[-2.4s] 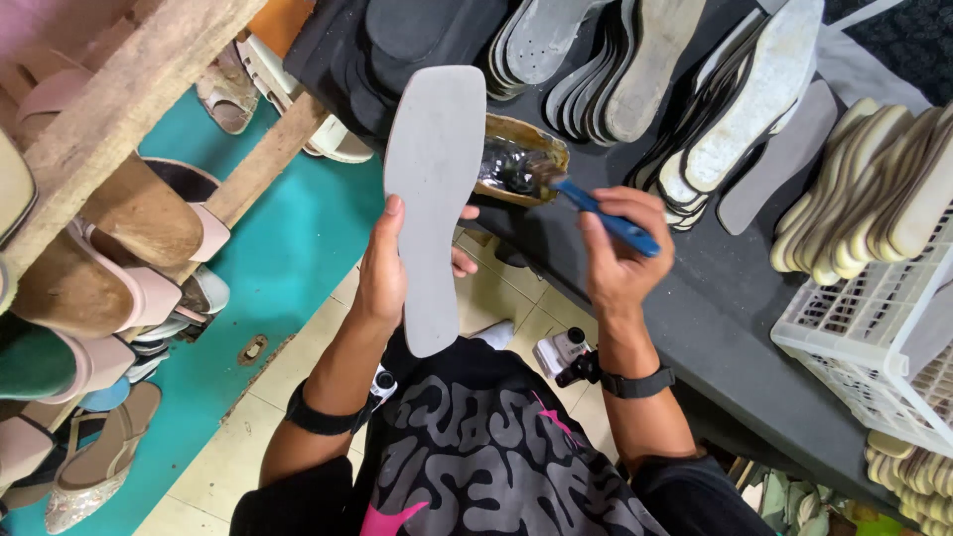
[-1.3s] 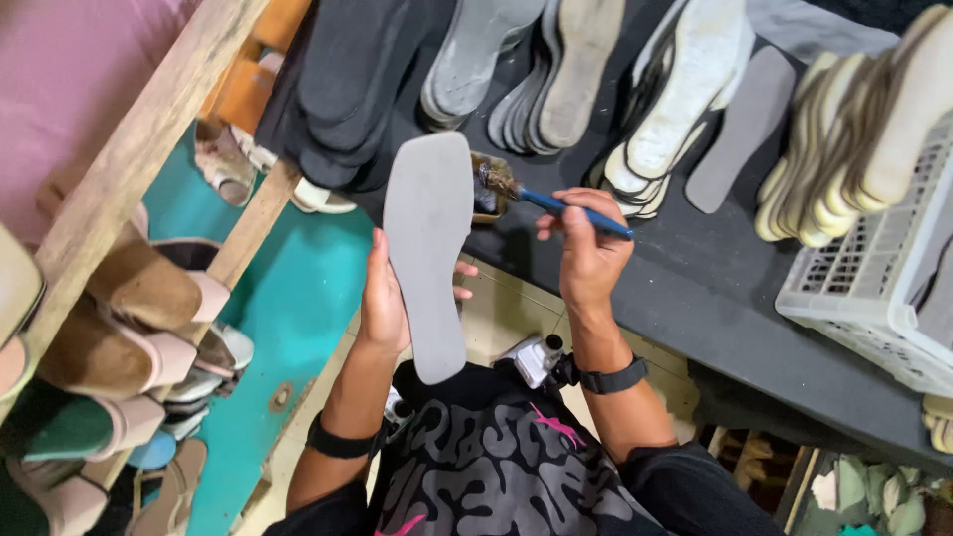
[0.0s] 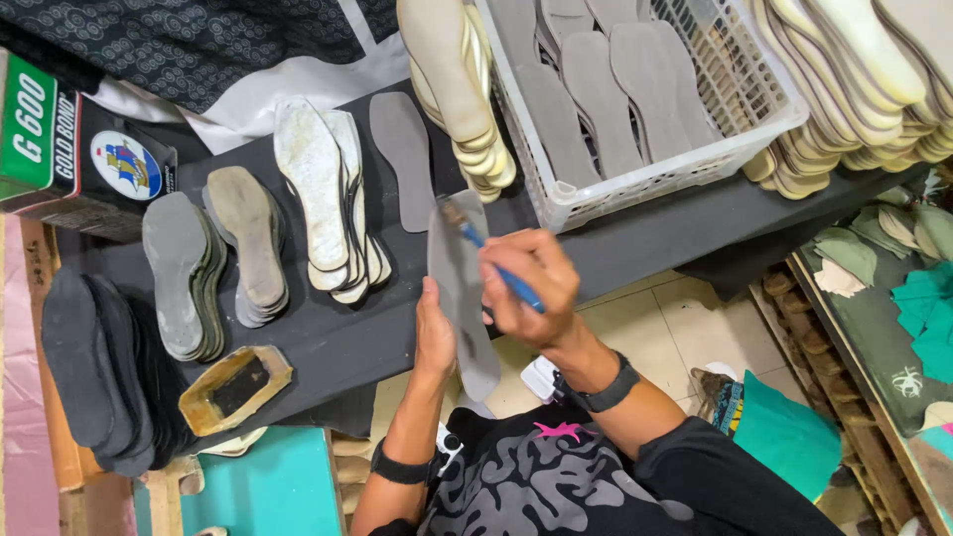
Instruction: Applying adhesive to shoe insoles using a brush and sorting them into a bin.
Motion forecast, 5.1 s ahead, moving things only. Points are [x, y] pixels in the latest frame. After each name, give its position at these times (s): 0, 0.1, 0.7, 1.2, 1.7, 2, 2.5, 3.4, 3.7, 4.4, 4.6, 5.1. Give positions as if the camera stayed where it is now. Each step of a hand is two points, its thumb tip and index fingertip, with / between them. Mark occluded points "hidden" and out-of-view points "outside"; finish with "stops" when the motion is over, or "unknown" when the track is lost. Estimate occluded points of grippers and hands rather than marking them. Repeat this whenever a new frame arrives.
gray foam insole: [462, 298] [464, 290] [474, 294] [487, 293] [487, 294] [485, 293] [482, 289] [470, 286] [491, 296] [482, 306] [480, 315] [483, 323]
blue-handled glue brush: [488, 256] [482, 268] [509, 252] [552, 207] [578, 213] [552, 246] [550, 233] [541, 311] [570, 226] [536, 267] [509, 299] [518, 296]
left hand: [422, 279]/[471, 276] [421, 280]/[466, 267] [436, 292]/[479, 281] [450, 290]/[498, 284] [441, 286]/[494, 272] [438, 283]/[492, 272] [430, 276]/[482, 263] [421, 279]/[470, 262] [442, 281]/[495, 270] [405, 320]/[480, 284] [403, 327]/[480, 286] [403, 334]/[487, 296]
right hand: [488, 262]/[487, 254] [483, 275]/[484, 266] [504, 261]/[504, 252] [549, 208]/[550, 203] [572, 221]/[575, 210] [556, 269]/[548, 256] [551, 251]/[548, 242] [541, 315]/[539, 307] [566, 226]/[568, 221] [528, 275]/[529, 269] [515, 315]/[503, 303] [517, 311]/[512, 306]

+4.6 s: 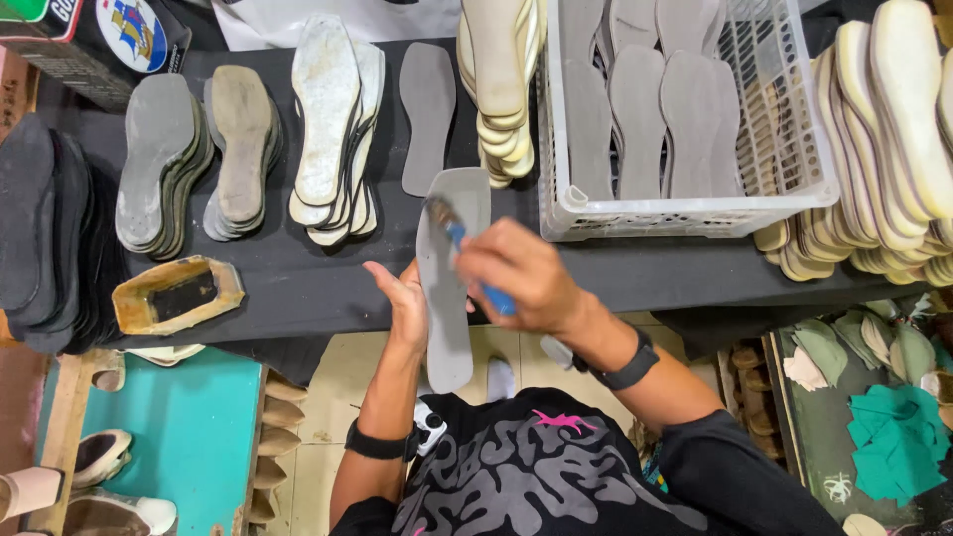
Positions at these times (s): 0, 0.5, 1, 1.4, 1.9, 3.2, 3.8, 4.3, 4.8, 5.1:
gray foam insole: [447, 275] [448, 285] [450, 288] [441, 280] [434, 277] [413, 270] [403, 258] [398, 228] [398, 232] [408, 242]
blue-handled glue brush: [471, 258] [481, 257] [489, 279] [471, 319] [460, 328] [449, 355] [436, 353] [435, 338] [480, 284] [451, 286]
left hand: [364, 264]/[456, 247] [361, 272]/[461, 260] [360, 271]/[458, 263] [351, 268]/[450, 258] [351, 264]/[446, 257] [367, 246]/[429, 228] [351, 235]/[414, 214] [338, 205]/[413, 186] [337, 208]/[413, 183] [353, 218]/[424, 195]
right hand: [473, 277]/[462, 259] [477, 274]/[471, 265] [482, 287]/[478, 277] [470, 329]/[463, 316] [462, 345]/[454, 332] [455, 374]/[445, 363] [445, 375]/[431, 367] [442, 357]/[429, 349] [478, 292]/[475, 284] [452, 296]/[443, 288]

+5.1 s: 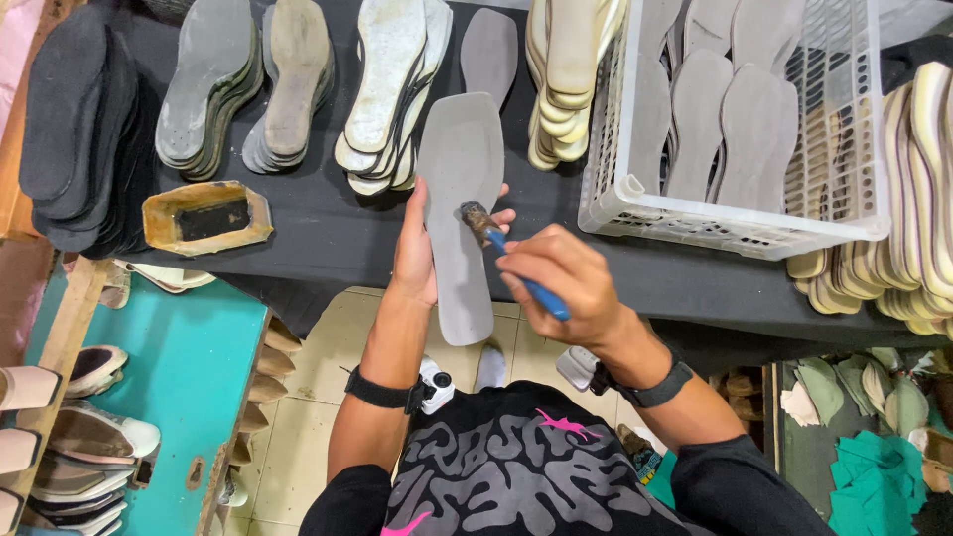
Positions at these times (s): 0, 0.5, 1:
gray foam insole: [459, 213] [456, 222] [435, 227]
blue-handled glue brush: [512, 261] [523, 290] [497, 327]
left hand: [412, 178]/[482, 169] [407, 190]/[474, 180] [386, 200]/[448, 184]
right hand: [509, 271]/[506, 260] [514, 301]/[515, 291] [496, 342]/[488, 332]

